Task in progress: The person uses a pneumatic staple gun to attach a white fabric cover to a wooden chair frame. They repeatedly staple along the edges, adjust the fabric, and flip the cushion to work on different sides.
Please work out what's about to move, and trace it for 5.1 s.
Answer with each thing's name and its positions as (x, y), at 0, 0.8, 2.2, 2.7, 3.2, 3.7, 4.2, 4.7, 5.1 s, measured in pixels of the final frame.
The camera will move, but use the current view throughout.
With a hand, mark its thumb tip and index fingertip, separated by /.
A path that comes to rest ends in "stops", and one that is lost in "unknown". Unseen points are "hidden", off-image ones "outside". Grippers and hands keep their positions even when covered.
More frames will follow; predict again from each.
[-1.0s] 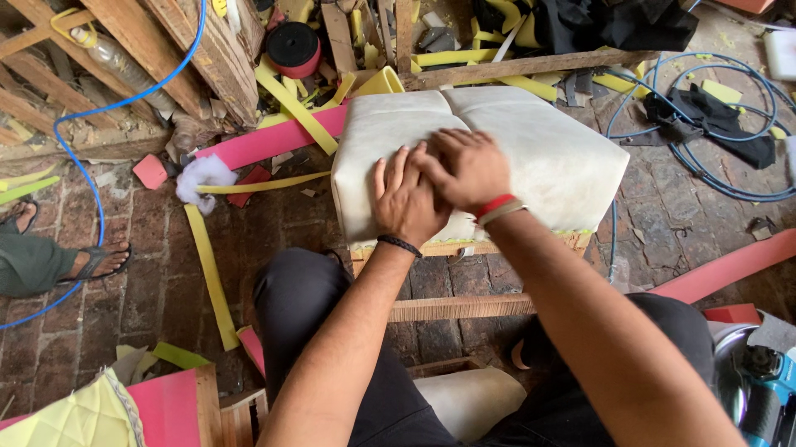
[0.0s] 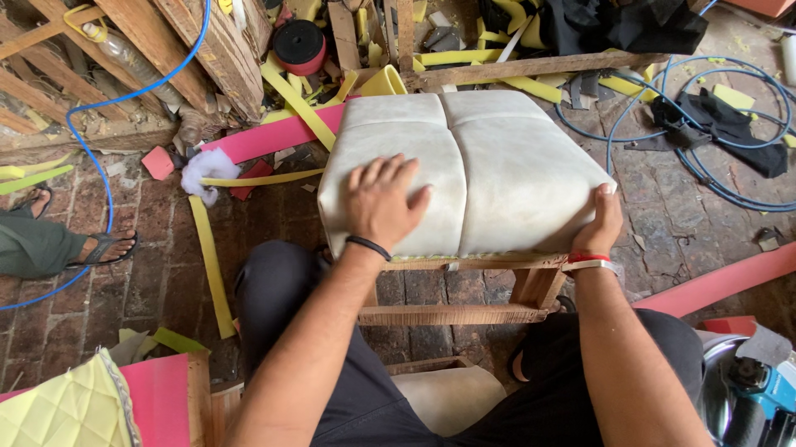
white cushioned wooden stool: (460, 186) (461, 196) (452, 237) (444, 201) (473, 187) (445, 201) stops
yellow quilted foam-backed cover: (72, 407) (72, 407) (72, 407) (72, 407) (72, 407) (72, 407) outside outside (71, 231)
left hand: (419, 181)/(404, 160) (323, 157)/(346, 166) (347, 202)/(352, 216) (364, 207)/(343, 194) (403, 196)/(362, 173) (408, 227)/(397, 192) (144, 393)/(76, 384) (42, 408)/(33, 390) (370, 215)/(380, 212)
right hand: (605, 186)/(598, 182) (613, 185)/(597, 180) (554, 223)/(546, 231) (521, 212)/(542, 183) (457, 220)/(472, 184) (452, 225)/(462, 193) (444, 204)/(457, 172) (436, 226)/(461, 186) (475, 201)/(473, 170)

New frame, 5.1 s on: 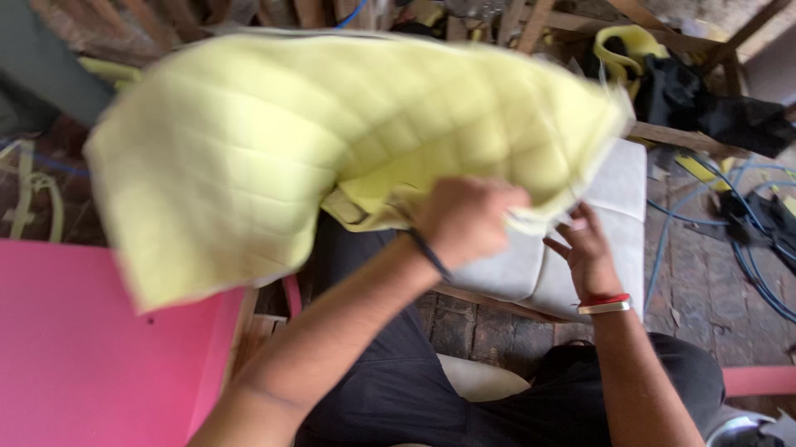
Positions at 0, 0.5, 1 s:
yellow quilted foam-backed cover: (323, 137) (474, 197) (485, 214)
left hand: (493, 206)/(504, 206) (500, 311)/(519, 308) (435, 219)/(413, 209)
right hand: (572, 226)/(569, 201) (569, 258)/(576, 246) (578, 264)/(579, 258)

